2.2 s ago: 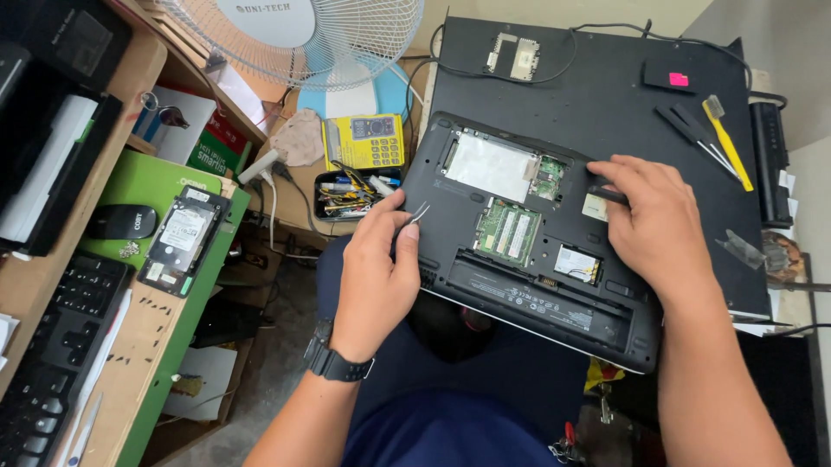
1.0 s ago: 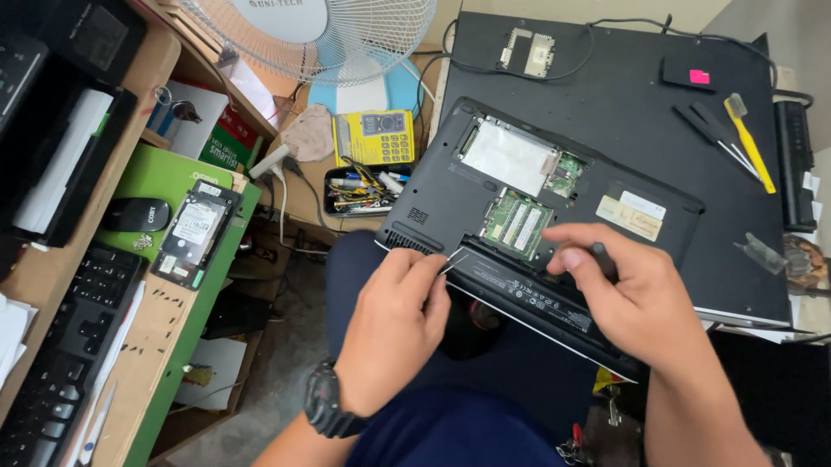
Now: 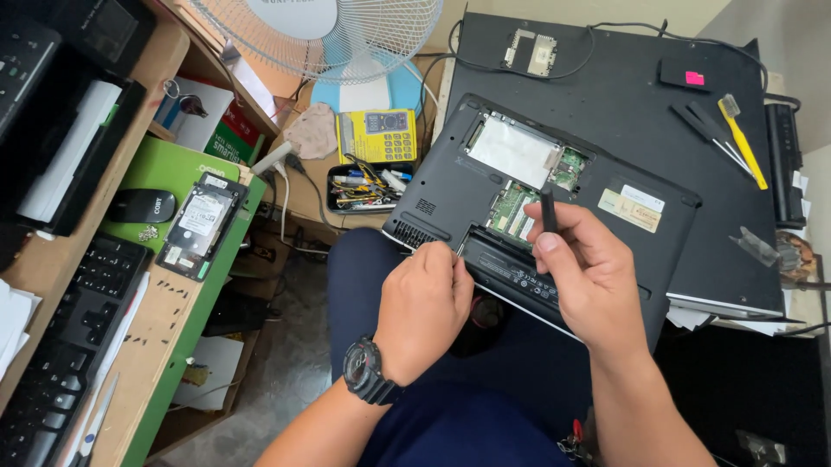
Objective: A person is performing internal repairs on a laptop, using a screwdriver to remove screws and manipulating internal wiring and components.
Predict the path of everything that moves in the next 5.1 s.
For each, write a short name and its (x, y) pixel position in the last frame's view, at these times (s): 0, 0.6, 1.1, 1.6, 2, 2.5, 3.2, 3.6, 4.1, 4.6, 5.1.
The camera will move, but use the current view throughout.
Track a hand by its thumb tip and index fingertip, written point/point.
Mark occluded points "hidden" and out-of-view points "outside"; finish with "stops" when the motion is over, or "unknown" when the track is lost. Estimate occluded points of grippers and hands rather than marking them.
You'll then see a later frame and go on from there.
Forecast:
black-handled screwdriver: (548, 217) (542, 216) (538, 221) (512, 213) (505, 209) (488, 215) (480, 206) (487, 204) (492, 202) (482, 210) (486, 207)
right hand: (545, 235)/(530, 214) (539, 234)/(525, 212) (525, 235)/(526, 206) (502, 220)/(507, 198) (495, 217)/(499, 196) (487, 220)/(476, 197) (475, 221)/(467, 201) (479, 220)/(471, 200) (484, 219)/(478, 197) (472, 222)/(473, 207) (474, 220)/(476, 205)

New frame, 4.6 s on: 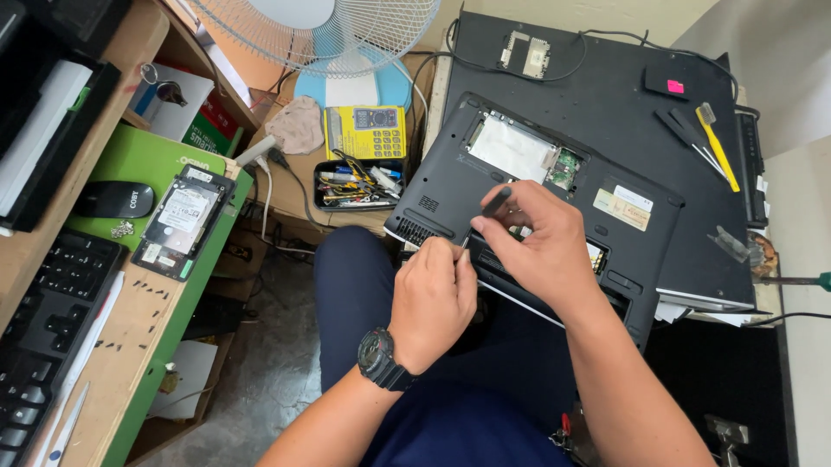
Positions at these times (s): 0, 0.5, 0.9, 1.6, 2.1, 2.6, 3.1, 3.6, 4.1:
metal tweezers: (464, 244) (463, 247) (463, 248) (463, 246) (463, 248) (463, 247) (466, 244) (457, 263) (406, 225)
black-handled screwdriver: (491, 208) (494, 204) (503, 201) (500, 201) (495, 205) (495, 207) (508, 203) (562, 210) (494, 262)
left hand: (461, 255)/(459, 265) (462, 255)/(460, 268) (461, 256)/(460, 267) (462, 255)/(460, 266) (462, 256)/(460, 266) (463, 256)/(461, 265) (463, 255)/(461, 266) (468, 261)/(466, 261) (422, 222)/(417, 215)
right hand: (481, 219)/(482, 205) (481, 218)/(484, 203) (489, 218)/(485, 198) (492, 220)/(481, 199) (480, 222)/(474, 203) (477, 220)/(477, 203) (489, 220)/(490, 197) (538, 219)/(535, 202) (505, 254)/(499, 256)

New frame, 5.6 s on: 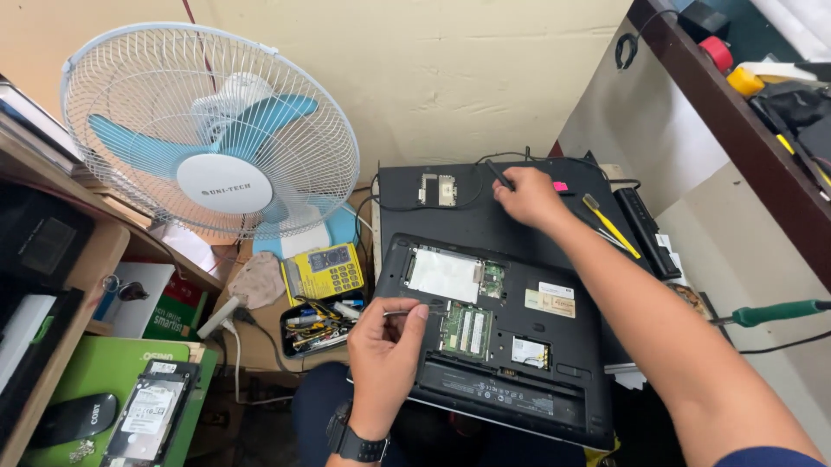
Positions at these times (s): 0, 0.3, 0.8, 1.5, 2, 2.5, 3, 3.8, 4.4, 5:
black-handled screwdriver: (503, 179) (490, 176) (512, 176) (508, 187) (504, 175) (506, 176) (515, 172) (485, 200) (493, 188) (513, 174)
right hand: (498, 190)/(496, 191) (484, 179)/(490, 185) (499, 189)/(493, 191) (496, 187)/(501, 188) (497, 178)/(500, 175) (502, 182)/(503, 173) (509, 177)/(508, 172) (478, 210)/(478, 207) (488, 193)/(482, 195) (507, 178)/(512, 176)

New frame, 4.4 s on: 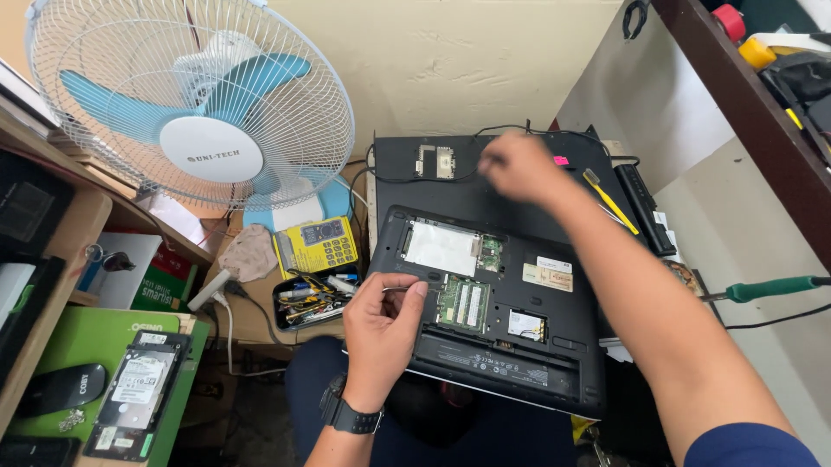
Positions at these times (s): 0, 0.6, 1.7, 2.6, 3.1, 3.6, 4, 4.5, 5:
black-handled screwdriver: (493, 160) (513, 146) (492, 146) (486, 179) (500, 174) (486, 178) (470, 181) (452, 181) (458, 181)
right hand: (487, 164)/(482, 167) (507, 150)/(512, 148) (488, 152)/(491, 146) (481, 186)/(482, 184) (491, 180)/(488, 181) (477, 186)/(481, 177) (467, 187)/(467, 183) (443, 187)/(441, 181) (450, 187)/(446, 185)

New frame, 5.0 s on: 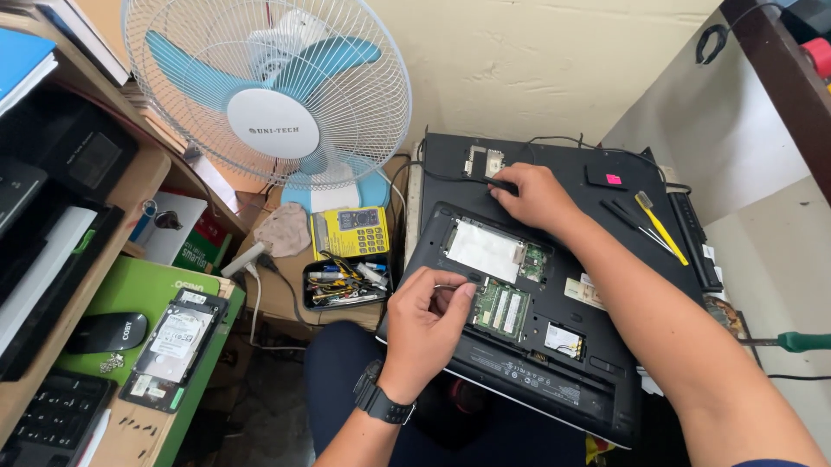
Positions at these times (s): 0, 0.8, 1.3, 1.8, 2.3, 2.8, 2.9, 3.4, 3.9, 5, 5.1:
black-handled screwdriver: (504, 185) (504, 186) (504, 184) (515, 175) (502, 184) (576, 153) (563, 166) (548, 171) (560, 172) (550, 170) (557, 169)
right hand: (495, 191)/(491, 189) (497, 190)/(498, 186) (499, 190)/(495, 179) (502, 177)/(503, 168) (498, 190)/(502, 184) (568, 158)/(568, 162) (557, 170)/(559, 172) (545, 176)/(552, 171) (552, 178)/(556, 170) stops

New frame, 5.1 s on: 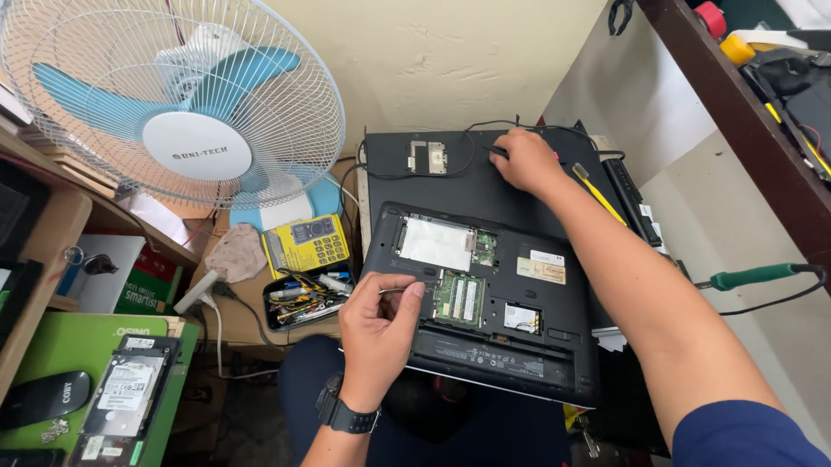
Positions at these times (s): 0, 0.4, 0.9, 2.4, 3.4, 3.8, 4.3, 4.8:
black-handled screwdriver: (497, 152) (511, 145) (511, 154) (477, 137) (497, 135) (434, 181) (431, 173) (487, 148)
right hand: (491, 155)/(495, 151) (500, 144)/(509, 153) (502, 156)/(506, 149) (466, 142)/(475, 145) (488, 141)/(490, 137) (427, 190)/(425, 181) (426, 181)/(426, 173) (481, 152)/(487, 151)

